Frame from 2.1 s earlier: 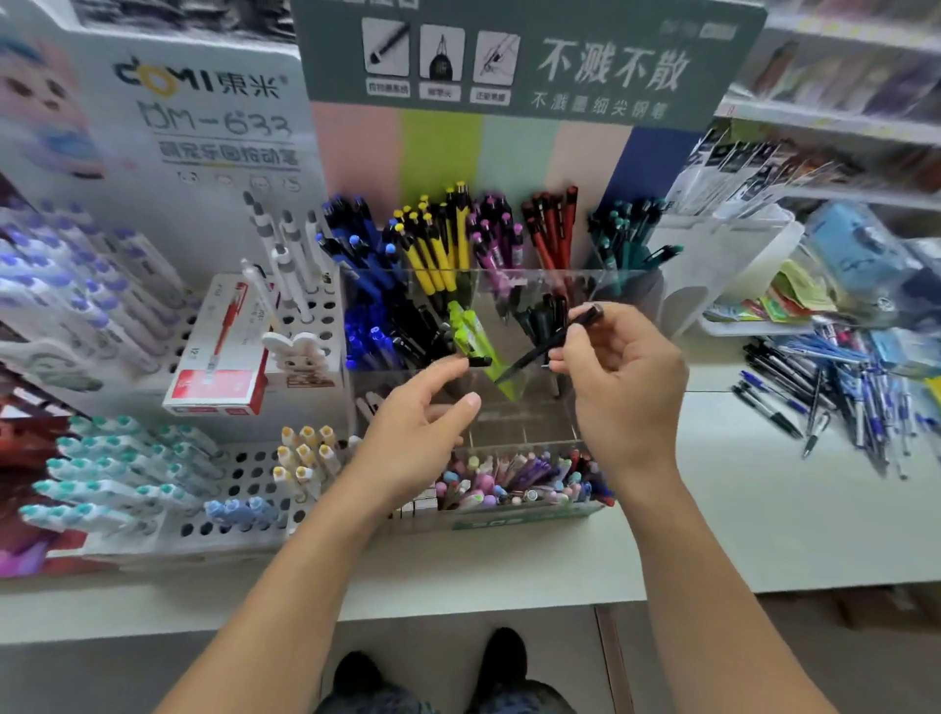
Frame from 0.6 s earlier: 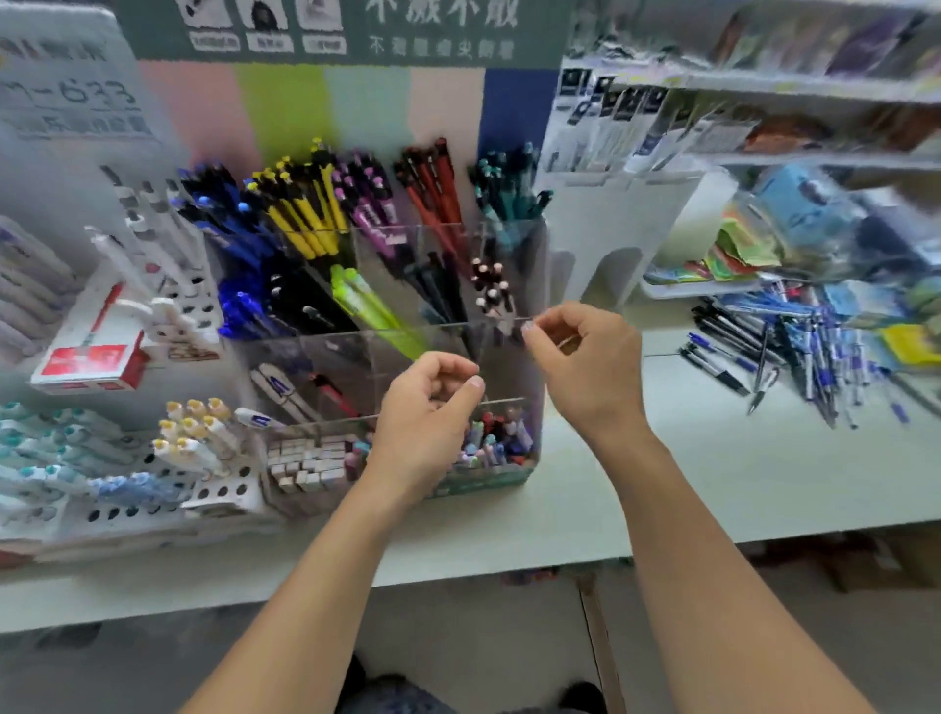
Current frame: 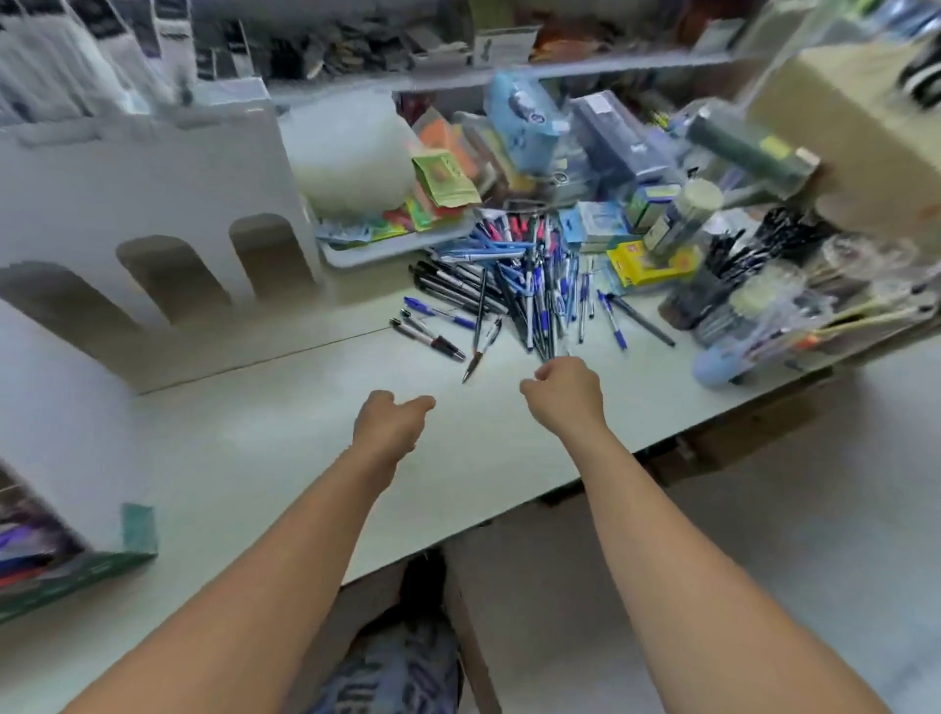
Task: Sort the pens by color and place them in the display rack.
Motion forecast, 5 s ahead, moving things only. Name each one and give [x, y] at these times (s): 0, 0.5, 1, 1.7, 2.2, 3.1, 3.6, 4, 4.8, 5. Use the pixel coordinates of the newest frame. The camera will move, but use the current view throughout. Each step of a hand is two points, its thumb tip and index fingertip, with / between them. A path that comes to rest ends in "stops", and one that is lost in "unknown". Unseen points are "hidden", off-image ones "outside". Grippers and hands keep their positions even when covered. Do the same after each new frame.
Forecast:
bunch of black and white pens: hidden [491, 316] [499, 335] [532, 345] [534, 367] [487, 415] [376, 456] [119, 517] outside outside
blue retractable pen: hidden hidden hidden hidden [550, 340] [549, 376] [498, 384] [175, 365] outside outside
left hand: [432, 394]/[390, 395] [515, 338]/[449, 325] [504, 336]/[508, 351] [548, 344]/[535, 351] [550, 373]/[547, 374] [509, 424]/[517, 442] [404, 462]/[413, 488] [177, 512]/[215, 524] outside outside
right hand: [534, 390]/[538, 399] [521, 326]/[549, 338] [518, 342]/[540, 346] [561, 342]/[560, 354] [554, 349]/[555, 349] [548, 371]/[565, 378] [491, 387]/[487, 363] [139, 377]/[139, 410] outside outside

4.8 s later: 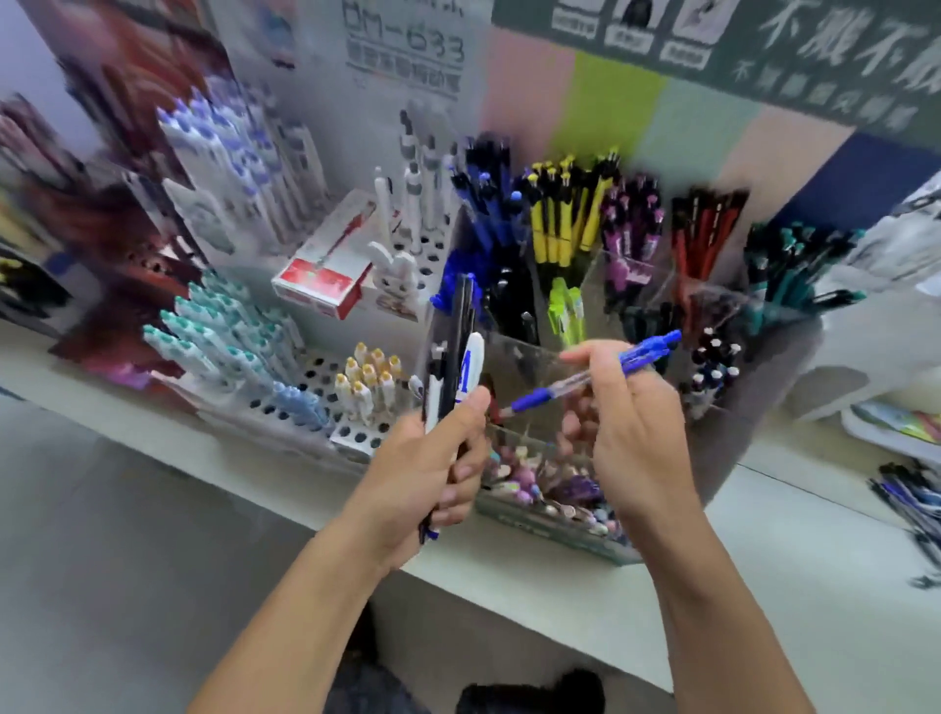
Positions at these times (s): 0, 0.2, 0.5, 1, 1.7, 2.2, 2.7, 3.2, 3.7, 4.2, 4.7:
bunch of black and white pens: [448, 390] [407, 347] [410, 358] [412, 328] [521, 380] [522, 379] [449, 393] [445, 405] [456, 421] [411, 409] [519, 362]
blue retractable pen: [588, 377] [559, 278] [490, 264] hidden hidden hidden hidden hidden hidden hidden hidden
bunch of slim black pens: hidden hidden hidden hidden [550, 344] [560, 337] [637, 233] [507, 298] [507, 298] [507, 298] hidden
white pen with blue clip: hidden hidden hidden hidden hidden [544, 403] [473, 374] [442, 390] [502, 423] [464, 376] hidden
left hand: [488, 392]/[462, 451] [438, 345]/[469, 360] [430, 350]/[462, 353] [421, 331]/[434, 343] [534, 364]/[571, 400] [534, 398]/[544, 426] [470, 356]/[503, 391] [472, 410]/[458, 409] [478, 412]/[492, 446] [406, 384]/[449, 380] [535, 364]/[560, 354]
right hand: [597, 342]/[565, 361] [554, 263]/[558, 268] [471, 263]/[488, 276] [456, 245]/[477, 288] [558, 308]/[547, 336] [581, 297]/[559, 312] [670, 189]/[666, 214] [525, 288]/[536, 250] [537, 377]/[519, 401] [458, 366]/[469, 361] [545, 355]/[526, 353]

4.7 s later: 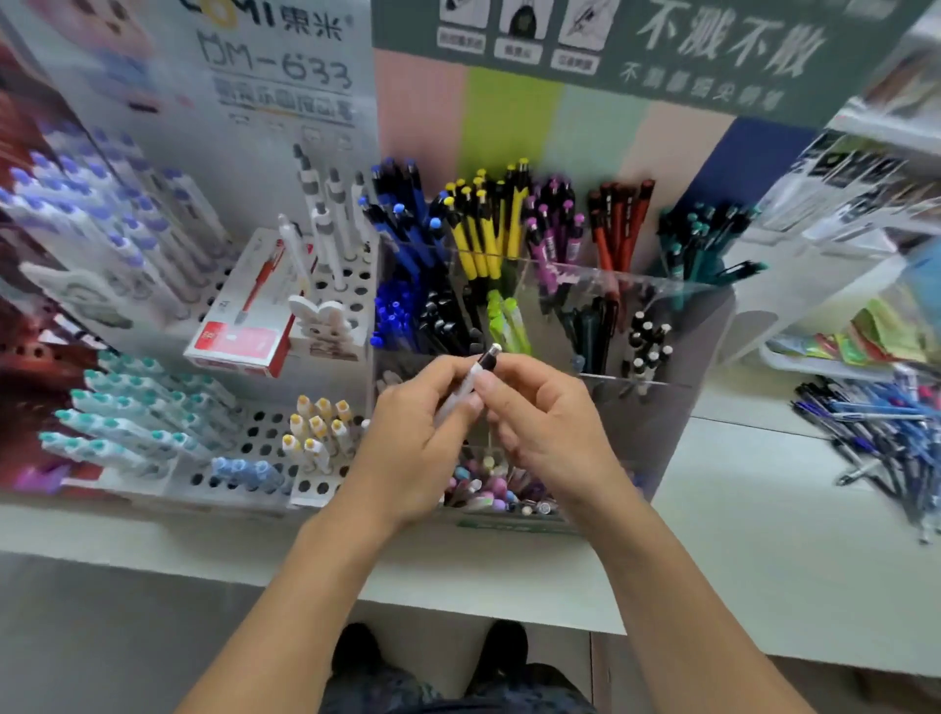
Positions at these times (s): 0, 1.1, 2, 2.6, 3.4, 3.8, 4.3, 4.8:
bunch of blue, black and white pens: hidden hidden hidden [823, 439] [838, 474] [881, 505] [884, 548] [726, 577]
white pen with blue clip: hidden hidden hidden hidden [886, 461] [886, 461] [866, 478] [763, 492]
light blue pen: hidden hidden hidden [859, 436] [855, 440] [881, 450] [895, 505] [779, 530]
left hand: [476, 391]/[498, 375] [644, 402]/[652, 405] [904, 476]/[868, 420] [825, 449]/[834, 428] [860, 453]/[854, 467] [897, 492]/[896, 481] [907, 518]/[900, 515] [759, 544]/[769, 512]
right hand: [484, 379]/[465, 380] [695, 375]/[699, 345] [935, 496]/[933, 503] [888, 503]/[906, 503] [891, 483]/[897, 511] [876, 505]/[888, 519] [869, 462]/[866, 480] [802, 468]/[790, 478]

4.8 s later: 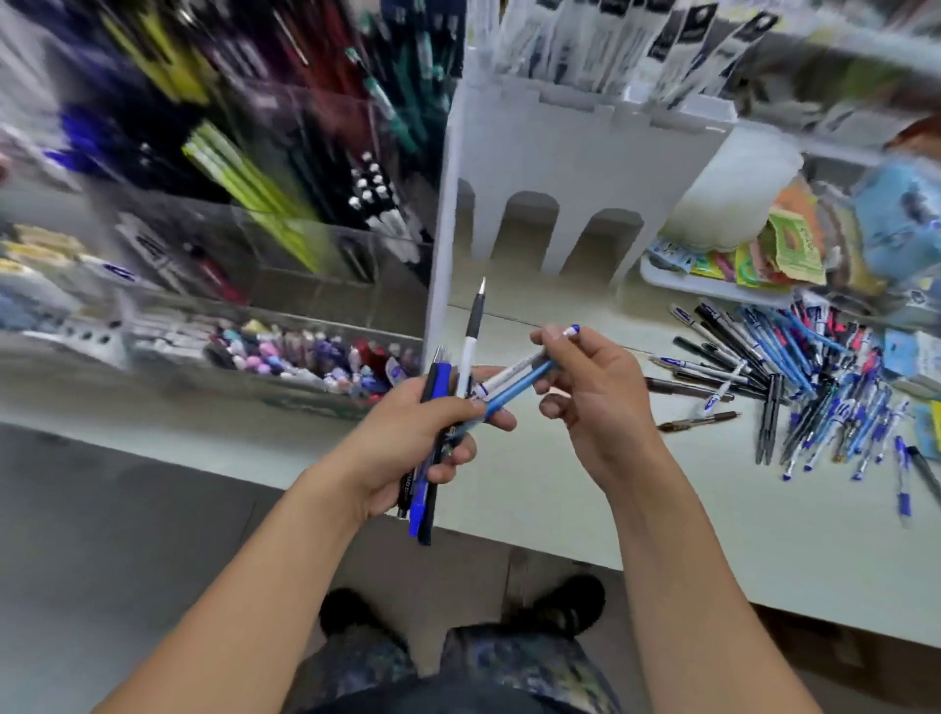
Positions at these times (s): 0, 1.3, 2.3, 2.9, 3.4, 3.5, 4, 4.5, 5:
bunch of blue, black and white pens: [437, 434] [55, 345] [27, 282] [113, 258] [178, 258] [191, 268] [181, 287] [120, 281] [39, 200]
white pen with blue clip: [522, 365] [174, 303] hidden hidden hidden hidden hidden hidden hidden
white pen with dark grip: [468, 353] [23, 244] [34, 191] [280, 161] [366, 123] [363, 122] [333, 139] [302, 156] [273, 172]
light blue pen: [507, 395] [83, 255] [31, 187] [78, 128] [136, 99] [159, 127] [164, 175] [155, 134] [125, 162]
left hand: [479, 405]/[505, 378] [94, 293]/[120, 294] [82, 261]/[67, 278] [166, 192]/[206, 174] [241, 175]/[236, 204] [253, 193]/[278, 220] [252, 248]/[238, 247] [186, 224]/[231, 222] [31, 84]/[70, 110]
right hand: [543, 332]/[530, 343] [183, 307]/[171, 312] [96, 210]/[91, 225] [339, 190]/[312, 188] [425, 138]/[409, 119] [406, 137]/[405, 116] [378, 151]/[388, 132] [303, 153]/[278, 148] [219, 188]/[189, 176]

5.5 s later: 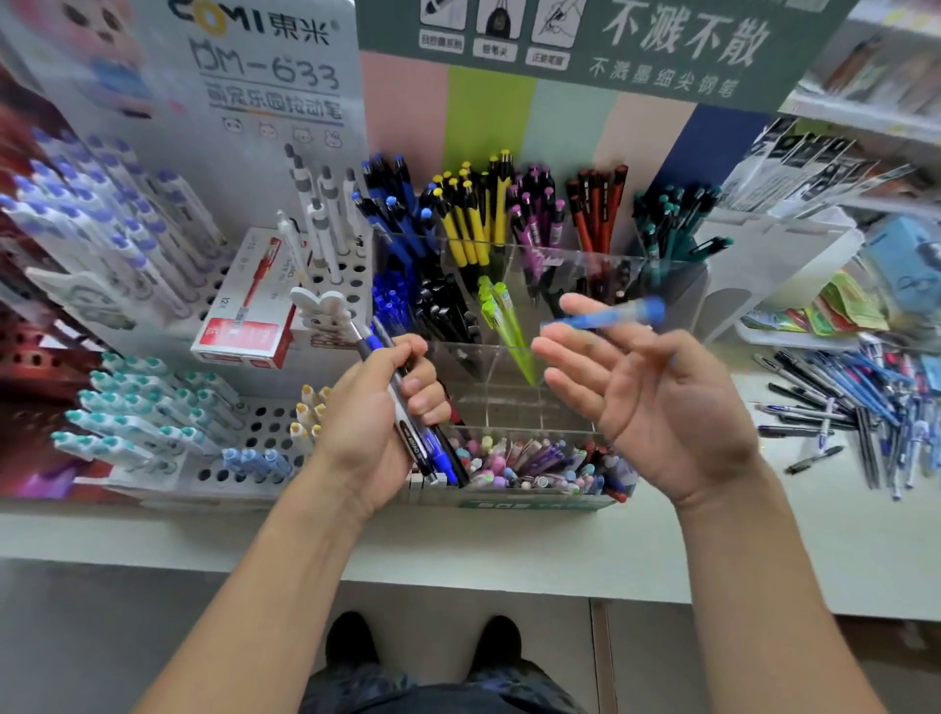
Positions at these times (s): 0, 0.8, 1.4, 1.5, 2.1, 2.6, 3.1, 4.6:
bunch of blue, black and white pens: [412, 405] [400, 412] [406, 407] [404, 406] [394, 355] [312, 334] [384, 354] [367, 279]
light blue pen: [606, 315] [493, 391] stops
slim black pen: hidden [431, 379] [535, 373] [534, 352] [601, 305] [493, 286] hidden hidden
blue retractable pen: hidden hidden hidden hidden [407, 347] [335, 322] [405, 337] [416, 298]
left hand: [412, 344]/[424, 347] [377, 350]/[409, 348] [450, 352]/[449, 348] [426, 343]/[441, 345] [343, 274]/[414, 306] [294, 304]/[328, 307] [384, 324]/[393, 324] [344, 320]/[349, 310]
right hand: [607, 346]/[560, 309] [522, 374]/[509, 376] [566, 372]/[553, 369] [581, 345]/[566, 341] [652, 254]/[628, 255] [519, 245]/[503, 249] [475, 315]/[462, 317] [406, 301]/[413, 280]

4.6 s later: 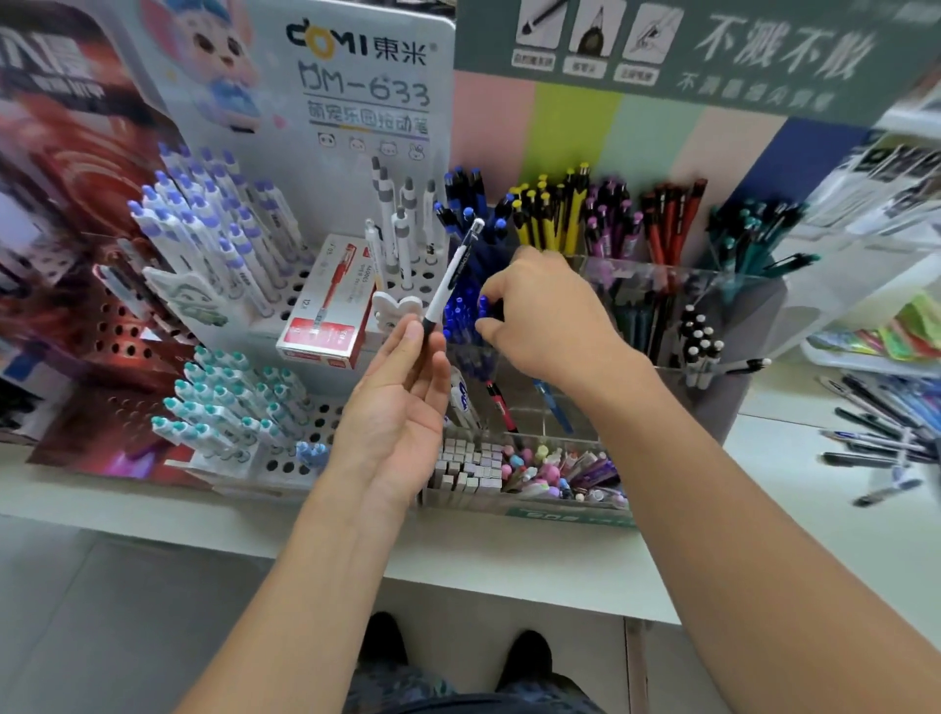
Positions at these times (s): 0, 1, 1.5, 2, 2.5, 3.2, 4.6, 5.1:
bunch of black, grey and white pens: hidden hidden hidden outside [877, 449] [919, 501] [844, 570] [644, 550]
pair of slim black pens: hidden outside outside outside outside hidden [888, 537] [740, 474]
left hand: [422, 326]/[426, 316] [771, 371]/[702, 319] [742, 351]/[713, 335] outside/[919, 444] [873, 470]/[863, 430] [903, 497]/[918, 508] [872, 522]/[879, 539] [650, 483]/[647, 503]
right hand: [475, 309]/[481, 289] [739, 336]/[741, 316] [793, 334]/[786, 329] outside/[939, 495] outside outside/[935, 502] [880, 493]/[862, 518] [720, 441]/[734, 482]

